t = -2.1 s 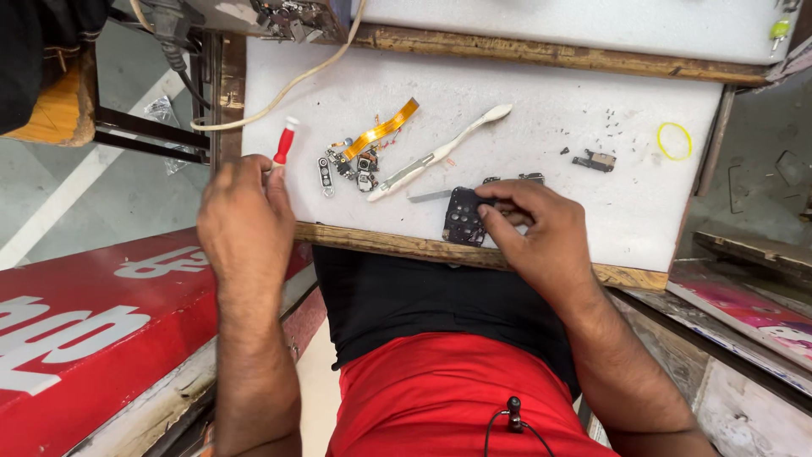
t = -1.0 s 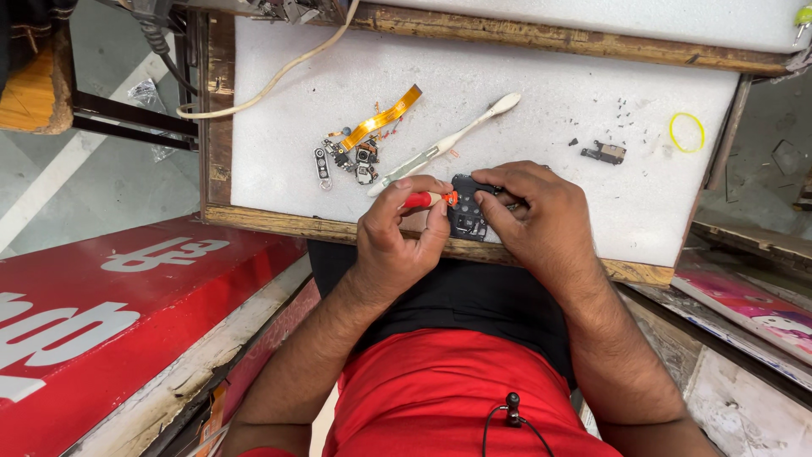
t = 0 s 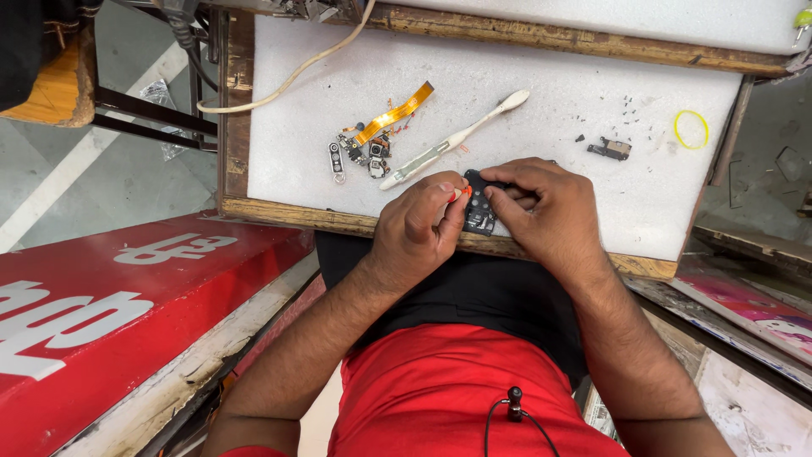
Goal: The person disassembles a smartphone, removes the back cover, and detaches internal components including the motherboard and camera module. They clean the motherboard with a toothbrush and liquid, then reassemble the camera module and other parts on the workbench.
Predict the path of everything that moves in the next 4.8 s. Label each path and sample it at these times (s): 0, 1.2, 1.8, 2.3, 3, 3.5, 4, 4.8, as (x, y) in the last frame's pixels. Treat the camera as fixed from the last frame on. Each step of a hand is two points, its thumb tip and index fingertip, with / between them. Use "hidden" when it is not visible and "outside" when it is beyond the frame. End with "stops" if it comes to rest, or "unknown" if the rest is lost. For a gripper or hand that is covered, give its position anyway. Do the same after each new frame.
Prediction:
red screwdriver with white cap: (457, 193) (445, 177) (462, 172) (389, 189) (442, 210) (403, 198) (492, 222) (333, 156)
black plastic motherboard cover: (480, 203) (507, 181) (517, 182) (480, 192) (480, 190) (517, 193) (521, 192) (514, 184)
left hand: (467, 198)/(448, 188) (487, 197)/(480, 200) (498, 197)/(494, 189) (417, 197)/(412, 157) (462, 214)/(430, 195) (427, 210)/(427, 168) (508, 221)/(509, 206) (353, 152)/(344, 133)
right hand: (489, 192)/(487, 170) (510, 206)/(500, 192) (512, 205)/(505, 194) (500, 203)/(483, 180) (488, 200)/(479, 176) (533, 199)/(506, 178) (545, 194)/(515, 175) (537, 197)/(523, 162)

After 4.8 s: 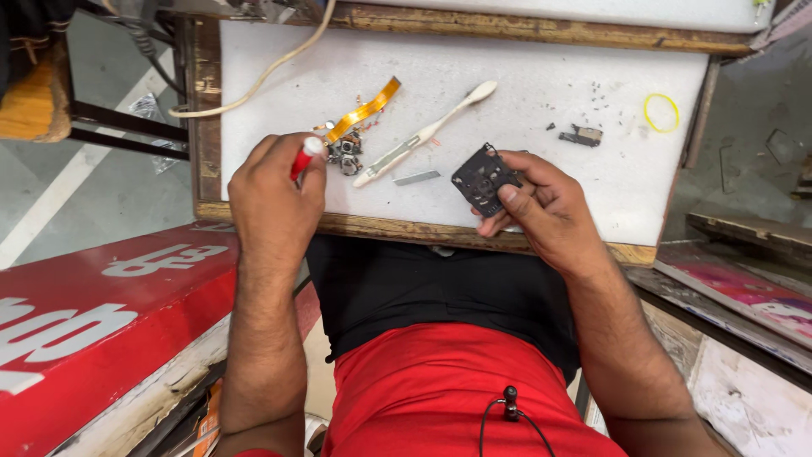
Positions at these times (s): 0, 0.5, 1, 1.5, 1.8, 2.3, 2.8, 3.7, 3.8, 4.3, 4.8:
red screwdriver with white cap: (303, 160) (423, 202) (408, 188) (401, 185) (408, 189) (402, 193) (387, 190) (561, 157) (646, 102) outside (735, 13)
black plastic motherboard cover: (485, 180) (476, 192) (463, 182) (456, 180) (457, 191) (450, 202) (591, 126) (579, 164) stops
small black and silver speaker module: (581, 135) (581, 135) (581, 138) (587, 140) (474, 184) (450, 193) (596, 110) (564, 157) stops
smartphone motherboard: (502, 172) (502, 172) (502, 172) (502, 172) (502, 172) (502, 172) (502, 172) (502, 172) (502, 172) (501, 176) (503, 202)
left hand: (323, 155)/(313, 137) (450, 200)/(442, 184) (438, 189)/(435, 191) (432, 183)/(433, 188) (438, 189)/(441, 193) (442, 208)/(439, 193) (429, 193)/(435, 175) (414, 209)/(405, 149) (381, 192)/(372, 144) (482, 209)/(481, 162) (498, 233)/(465, 213)
right hand: (508, 192)/(494, 158) (501, 207)/(484, 167) (582, 159)/(594, 134) (592, 148)/(596, 129) (488, 195)/(488, 185) (481, 199)/(479, 165) (614, 121)/(611, 99) (587, 180)/(594, 168) (660, 131)/(670, 129) (687, 8)/outside (518, 211)/(531, 162)

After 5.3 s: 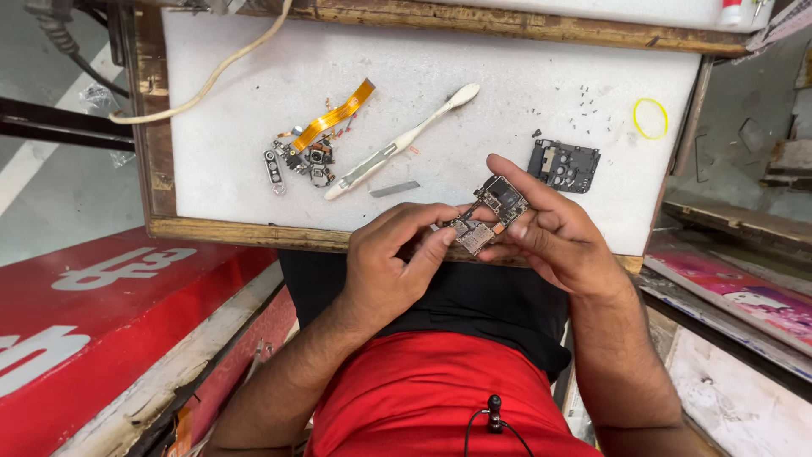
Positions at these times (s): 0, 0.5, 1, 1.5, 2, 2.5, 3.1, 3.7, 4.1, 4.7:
smartphone motherboard: (486, 215) (473, 217) (476, 216) (491, 213) (494, 206) (498, 206) (515, 207) (508, 191) (527, 187) (504, 197)
white toothbrush: (403, 141) (403, 141) (403, 141) (403, 141) (403, 141) (403, 141) (415, 139) (209, 131) (406, 223) (474, 177)
left hand: (455, 232)/(456, 206) (439, 220)/(449, 222) (432, 229)/(459, 221) (461, 240)/(472, 217) (463, 233)/(467, 194) (473, 240)/(472, 205) (392, 180)/(373, 150) (196, 169)/(172, 151) (399, 250)/(399, 225) (479, 206)/(463, 175)
right hand: (520, 224)/(499, 164) (513, 219)/(484, 223) (522, 216)/(490, 236) (531, 213)/(503, 172) (515, 209)/(506, 170) (511, 203)/(505, 178) (531, 191)/(520, 180) (538, 183)/(520, 148) (552, 171)/(553, 130) (563, 179)/(531, 164)

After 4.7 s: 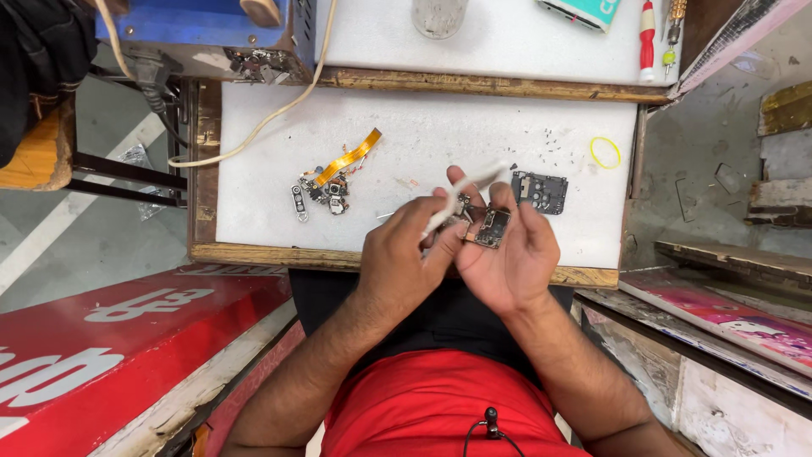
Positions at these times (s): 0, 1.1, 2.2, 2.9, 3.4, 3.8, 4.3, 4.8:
smartphone motherboard: (480, 221) (506, 226) (526, 213) (509, 215) (504, 215) (523, 212) (523, 222) (530, 218)
white toothbrush: (452, 203) (488, 257) (490, 267) (483, 260) (490, 237) (469, 260) (463, 240) (473, 228)
left hand: (459, 229)/(445, 203) (470, 306)/(511, 263) (477, 300)/(507, 255) (476, 304)/(505, 260) (466, 297)/(489, 253) (448, 292)/(472, 249) (454, 289)/(478, 248) (445, 272)/(463, 230)
right hand: (527, 205)/(500, 193) (597, 184)/(541, 186) (605, 174)/(546, 186) (604, 178)/(541, 180) (589, 175)/(530, 180) (595, 166)/(545, 159) (582, 174)/(545, 162) (585, 175)/(556, 158)

